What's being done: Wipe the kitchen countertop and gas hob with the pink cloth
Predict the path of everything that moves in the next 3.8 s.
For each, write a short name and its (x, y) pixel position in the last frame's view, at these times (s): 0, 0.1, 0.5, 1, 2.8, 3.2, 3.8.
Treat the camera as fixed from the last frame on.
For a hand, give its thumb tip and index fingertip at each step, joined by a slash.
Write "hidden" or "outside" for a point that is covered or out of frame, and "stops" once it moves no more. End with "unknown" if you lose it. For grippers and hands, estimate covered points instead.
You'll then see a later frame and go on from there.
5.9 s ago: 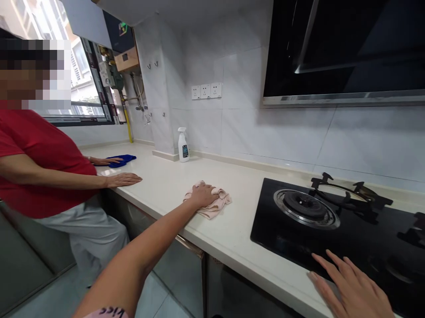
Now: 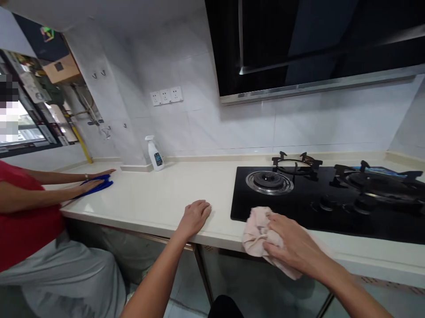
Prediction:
pink cloth: (269, 238) (296, 241) (317, 212) (298, 188) hidden hidden (230, 211)
left hand: (209, 208)/(212, 208) (209, 209)/(212, 207) (210, 209)/(212, 207) (210, 210)/(212, 207) (218, 217)/(216, 211) (214, 215)/(213, 209) (208, 209)/(212, 208)
right hand: (267, 243)/(265, 233) (297, 245)/(297, 239) (314, 190)/(317, 192) (292, 188)/(294, 183) unknown

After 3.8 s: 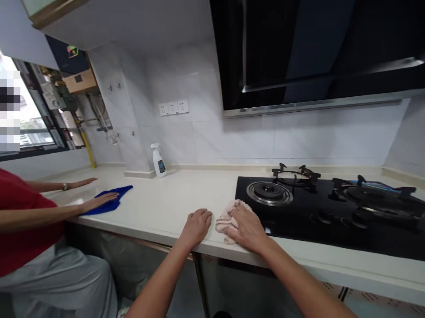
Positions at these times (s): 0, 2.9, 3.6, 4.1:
pink cloth: (231, 221) (373, 220) (309, 194) (279, 208)
right hand: (228, 229)/(230, 219) (362, 207)/(368, 211) (308, 190)/(309, 189) (274, 209)/(273, 203)

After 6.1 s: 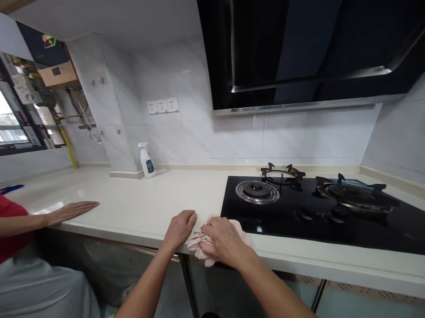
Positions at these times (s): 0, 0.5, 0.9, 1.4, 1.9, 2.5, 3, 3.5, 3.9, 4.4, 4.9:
pink cloth: (211, 240) (291, 247) (412, 292) hidden hidden (251, 257) (250, 205) (193, 237) (261, 248) (278, 248) (295, 249)
left hand: (194, 215)/(196, 214) (195, 217)/(196, 215) (196, 216)/(196, 214) (196, 216)/(194, 214) (196, 217)/(194, 214) (196, 218)/(197, 215) (199, 219)/(200, 215) (184, 206)/(191, 206) (194, 213)/(195, 213) (197, 215)/(194, 214) (199, 216)/(197, 216)
right hand: (203, 244)/(204, 238) (292, 238)/(288, 237) outside/(413, 275) unknown

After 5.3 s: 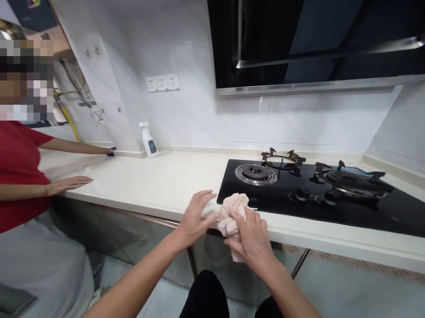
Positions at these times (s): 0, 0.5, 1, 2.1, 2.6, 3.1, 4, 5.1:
pink cloth: (232, 219) (264, 224) (265, 228) (223, 224) (144, 210) (187, 195) (202, 180) (227, 200)
left hand: (216, 213)/(216, 194) (278, 254)/(271, 214) (272, 244)/(268, 227) (223, 244)/(223, 221) (146, 215)/(147, 201) (190, 189)/(191, 183) (208, 175)/(202, 170) (234, 190)/(233, 181)
right hand: (230, 233)/(230, 211) (292, 197)/(289, 191) (283, 212)/(278, 206) unknown

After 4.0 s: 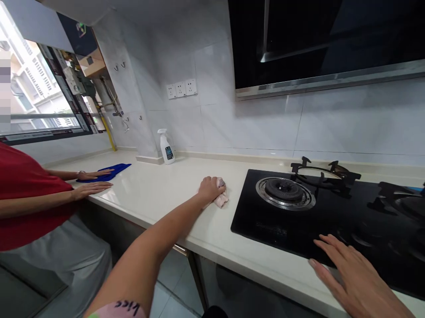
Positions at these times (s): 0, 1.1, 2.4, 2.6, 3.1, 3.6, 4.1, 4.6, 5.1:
pink cloth: (218, 192) (247, 223) (213, 230) (226, 246) (243, 260) (208, 237) (243, 249) (212, 235) (212, 235)
left hand: (225, 187)/(218, 181) (255, 213)/(254, 200) (216, 222)/(214, 206) (237, 237)/(231, 223) (246, 258)/(242, 234) (210, 229)/(206, 220) (239, 238)/(237, 223) (197, 202)/(197, 191) (190, 212)/(188, 204)
right hand: (318, 280)/(310, 256) (313, 253)/(307, 238) (339, 248)/(324, 243) (337, 249)/(325, 244) (333, 255)/(327, 248) (324, 252)/(323, 243) (326, 253)/(324, 244) (329, 256)/(329, 246) unknown

